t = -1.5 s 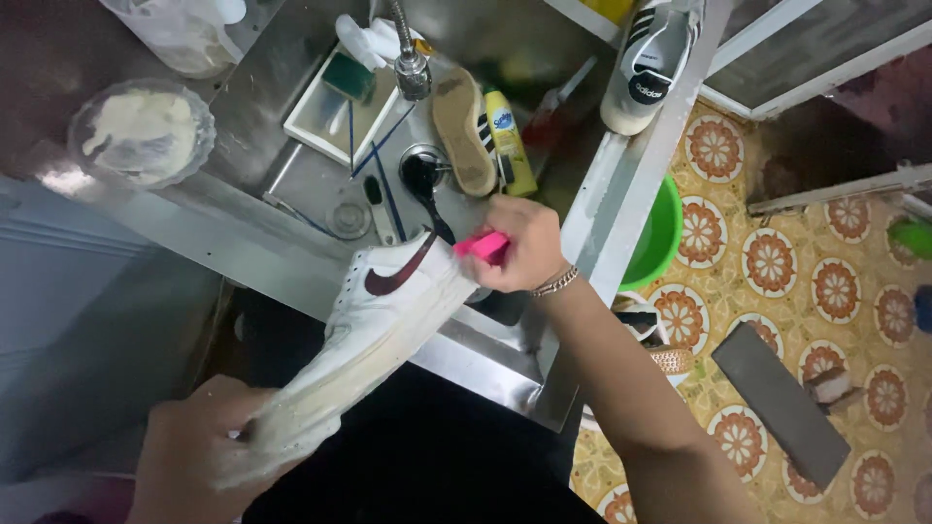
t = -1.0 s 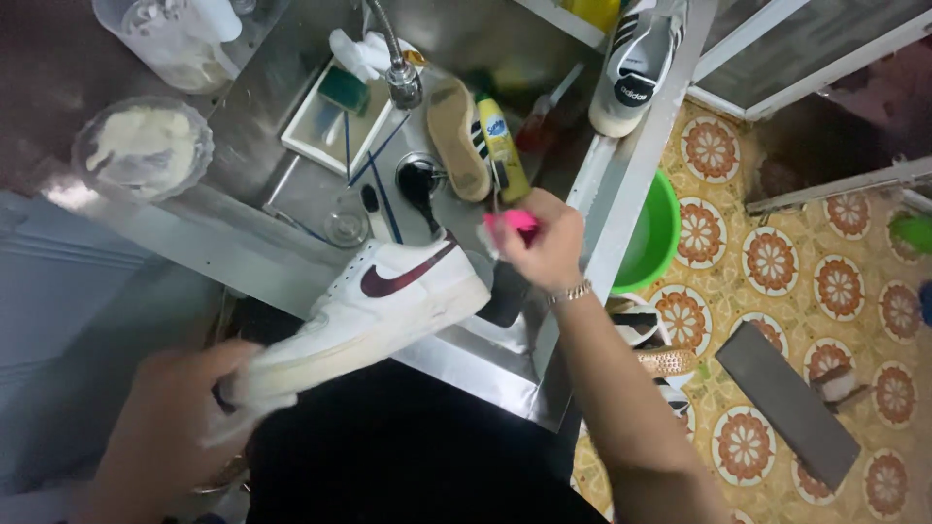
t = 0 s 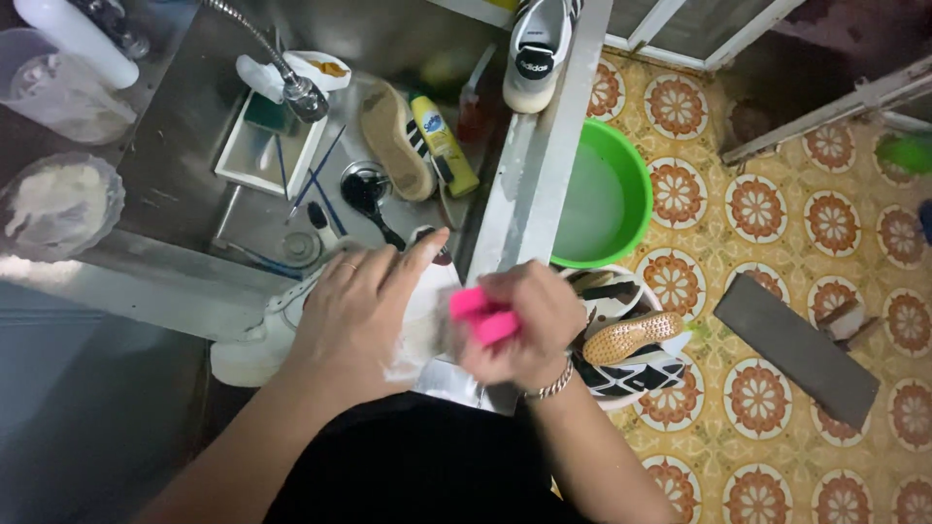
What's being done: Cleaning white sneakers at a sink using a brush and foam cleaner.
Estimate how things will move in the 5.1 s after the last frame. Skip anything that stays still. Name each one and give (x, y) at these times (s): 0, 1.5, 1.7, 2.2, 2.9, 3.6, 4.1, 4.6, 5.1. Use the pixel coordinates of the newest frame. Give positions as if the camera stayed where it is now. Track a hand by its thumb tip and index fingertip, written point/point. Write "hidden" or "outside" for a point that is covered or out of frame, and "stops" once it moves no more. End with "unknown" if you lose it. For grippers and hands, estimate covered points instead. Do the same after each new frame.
white Nike sneaker with maroon swoosh: (313, 323) (302, 356) (323, 341) (390, 296) (391, 313) (381, 303) (372, 301) (359, 302) (355, 299)
pink scrub brush: (482, 316) (471, 361) (507, 298) (432, 400) (516, 326) (445, 381) (428, 382) (457, 319) (428, 372)
left hand: (440, 347)/(436, 224) (429, 372)/(439, 266) (421, 378)/(435, 284) (444, 343)/(437, 276) (435, 363)/(402, 306) (414, 363)/(399, 292) (408, 369)/(386, 302) (406, 354)/(362, 302) (403, 356)/(358, 305)
right hand: (462, 314)/(485, 295) (461, 355)/(472, 329) (492, 306)/(512, 291) (444, 372)/(456, 352) (497, 324)/(516, 302) (437, 365)/(460, 336) (420, 362)/(432, 334) (436, 331)/(455, 307) (422, 358)/(427, 326)

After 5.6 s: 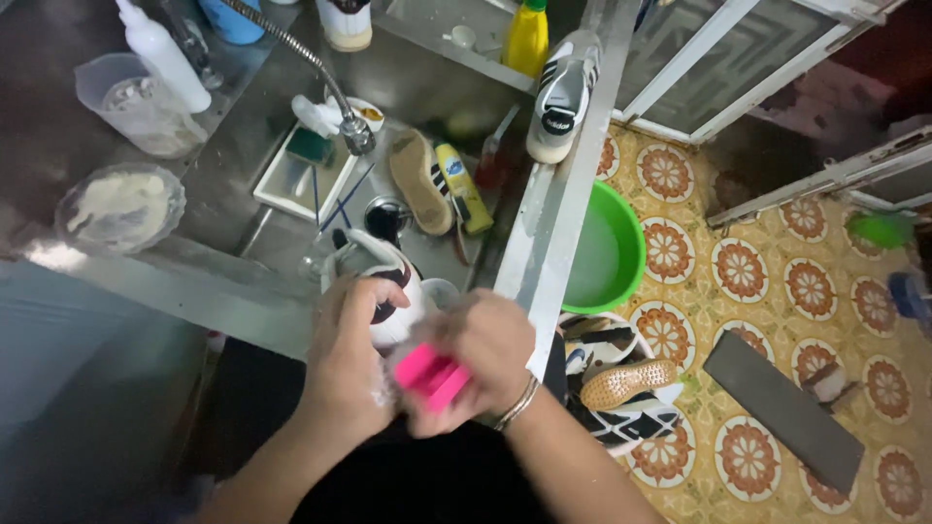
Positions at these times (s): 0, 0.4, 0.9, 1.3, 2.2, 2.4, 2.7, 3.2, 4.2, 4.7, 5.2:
white Nike sneaker with maroon swoosh: (386, 291) (385, 292) (404, 317) (397, 305) (359, 323) (373, 318) (376, 318) (376, 318) (334, 287) (333, 269) (319, 308)
pink scrub brush: (431, 377) (443, 359) (447, 365) (447, 370) (460, 319) (425, 366) (423, 369) (451, 338) (461, 263) (421, 249) (380, 235)
left hand: (424, 352)/(396, 297) (430, 345)/(397, 297) (426, 362)/(385, 300) (436, 364)/(384, 297) (373, 410)/(306, 330) (376, 411)/(332, 324) (380, 408)/(337, 329) (387, 406)/(336, 331) (348, 403)/(354, 344) (309, 417)/(317, 368) (332, 330)/(323, 319)
right hand: (429, 361)/(447, 330) (435, 348)/(446, 326) (425, 365)/(444, 340) (428, 367)/(450, 341) (431, 334)/(438, 288) (395, 377)/(406, 334) (403, 379)/(411, 344) (417, 378)/(424, 343) (433, 266)/(450, 242) (320, 330)/(326, 290) (352, 324)/(345, 314)

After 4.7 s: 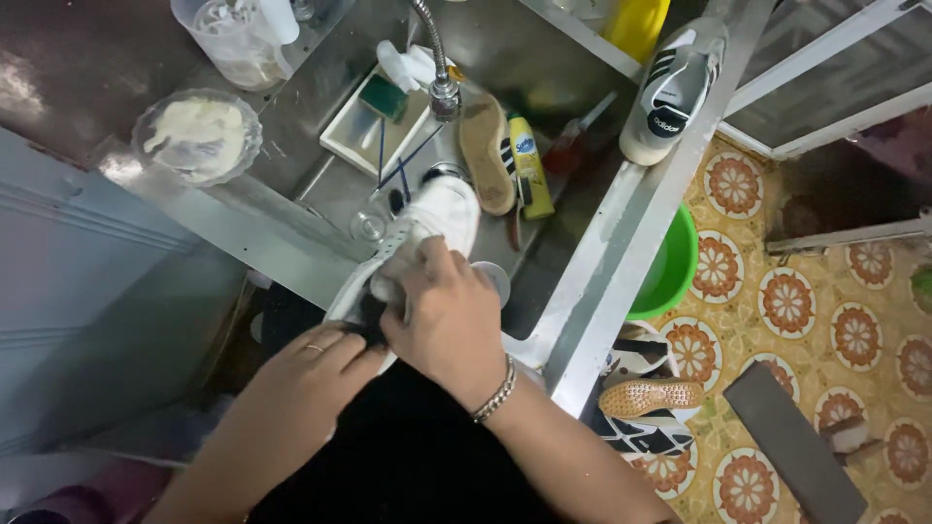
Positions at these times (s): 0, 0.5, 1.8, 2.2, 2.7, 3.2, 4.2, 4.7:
white Nike sneaker with maroon swoosh: (408, 255) (384, 290) (419, 287) (404, 280) (390, 277) (415, 289) (440, 288) (442, 286)
pink scrub brush: (479, 230) (440, 208) stops
orange-handled white brush: hidden hidden (518, 160) (516, 187) (512, 227) (509, 275) (511, 273) (489, 297)
left hand: (367, 408)/(378, 357) (396, 319)/(385, 301) (425, 271)/(445, 267) (384, 280)/(407, 272) (352, 268)/(386, 259) (399, 285)/(427, 277) (406, 282)/(451, 279) (407, 280)/(448, 276)
right hand: (386, 318)/(398, 277) (425, 323)/(418, 311) (524, 175)/(527, 162) (505, 281)/(506, 274) (482, 292)/(477, 284) (511, 285)/(519, 267) (492, 295)/(500, 284) (496, 306)/(505, 295)

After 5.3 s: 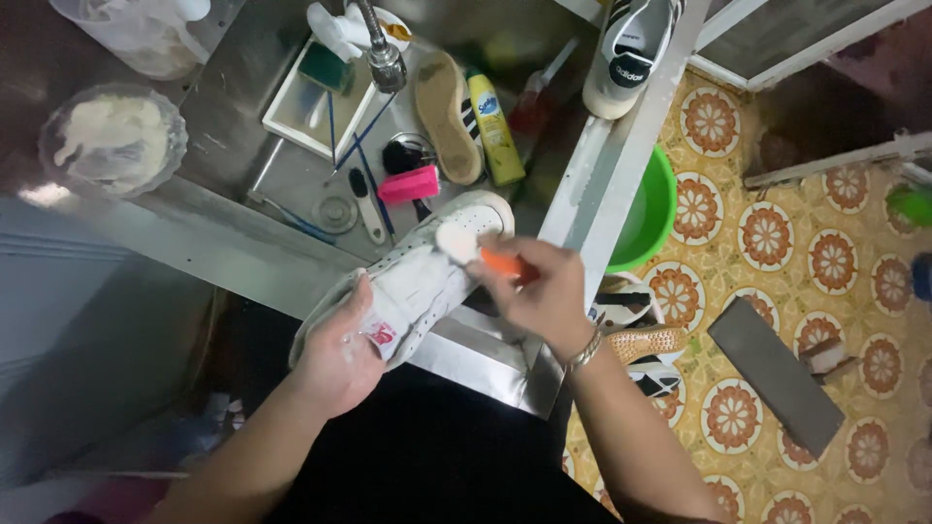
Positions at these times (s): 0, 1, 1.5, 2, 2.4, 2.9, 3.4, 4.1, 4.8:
white Nike sneaker with maroon swoosh: (408, 282) (403, 283) (400, 281) (399, 281) (404, 278) (407, 292) (412, 292) (418, 293) (385, 295)
orange-handled white brush: (485, 255) (446, 286) (429, 311) (423, 315) (422, 309) (473, 258) (463, 276) (533, 252) (519, 258)
left hand: (362, 275)/(421, 267) (347, 259)/(423, 257) (349, 255)/(427, 254) (347, 255)/(420, 253) (349, 264)/(420, 261) (420, 355)/(434, 328) (425, 341)/(441, 302) (402, 331)/(423, 291) (307, 300)/(367, 281)
right hand: (460, 285)/(475, 270) (435, 315)/(435, 292) (439, 317)/(443, 305) (418, 341)/(424, 327) (435, 306)/(436, 289) (450, 287)/(461, 272) (449, 299)/(456, 284) (501, 270)/(517, 258) (448, 279)/(451, 257)

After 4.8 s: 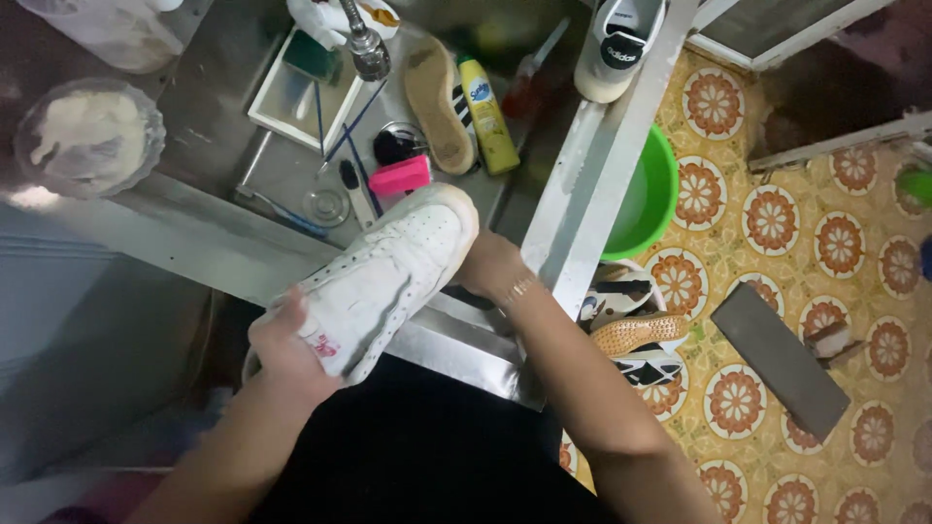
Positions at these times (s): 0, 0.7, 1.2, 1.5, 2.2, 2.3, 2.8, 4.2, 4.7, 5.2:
white Nike sneaker with maroon swoosh: (376, 284) (377, 277) (374, 277) (373, 274) (378, 278) (376, 278) (378, 282) (379, 279) (391, 279) (372, 305)
orange-handled white brush: (512, 242) (502, 247) (468, 251) (465, 257) (470, 276) (497, 247) (481, 276) (454, 303) (404, 159) (130, 99)
left hand: (294, 291)/(358, 270) (410, 291)/(404, 257) (412, 285)/(411, 254) (412, 284)/(411, 253) (411, 291)/(408, 260) (412, 291)/(409, 258) (411, 294)/(408, 263) (403, 292)/(412, 266) (435, 281)/(439, 260) (461, 248)/(466, 235)
right hand: (443, 266)/(446, 244) (498, 254)/(502, 239) (463, 265)/(469, 245) (465, 267)/(471, 252) (474, 282)/(477, 268) (483, 269)/(488, 258) (481, 283)/(485, 273) (465, 303)/(469, 280) (399, 186)/(397, 150) (149, 115)/(147, 100)

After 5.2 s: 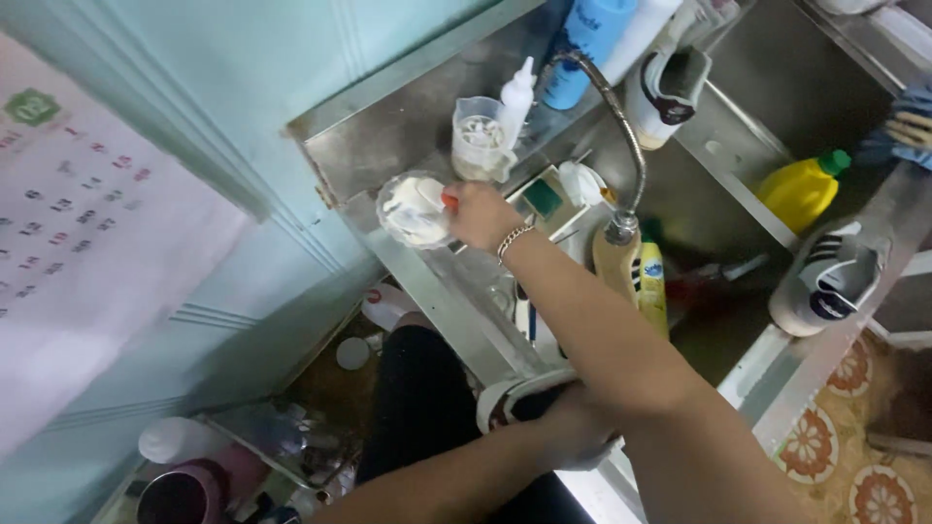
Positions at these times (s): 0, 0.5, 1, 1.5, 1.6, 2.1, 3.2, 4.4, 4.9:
white Nike sneaker with maroon swoosh: (539, 415) (545, 403) (578, 392) (568, 393) (570, 398) (601, 409) (597, 383) (588, 382) (588, 380)
orange-handled white brush: (443, 198) (434, 211) (589, 199) (699, 446) (667, 455) (715, 434) (643, 416) (654, 414) (631, 426)
left hand: (644, 402)/(647, 392) (641, 391)/(646, 384) (630, 420)/(634, 398) (592, 421)/(595, 402) (589, 416)/(589, 411) (603, 401)/(602, 399) (599, 353)/(606, 355) (589, 343)/(594, 348) (589, 343)/(597, 346)
right hand: (451, 213)/(449, 200) (437, 225)/(437, 207) (610, 225)/(596, 209) (690, 451)/(702, 437) (677, 460)/(687, 447) (694, 445)/(702, 430) (643, 429)/(649, 403) (649, 424)/(650, 400) (649, 426)/(659, 407)

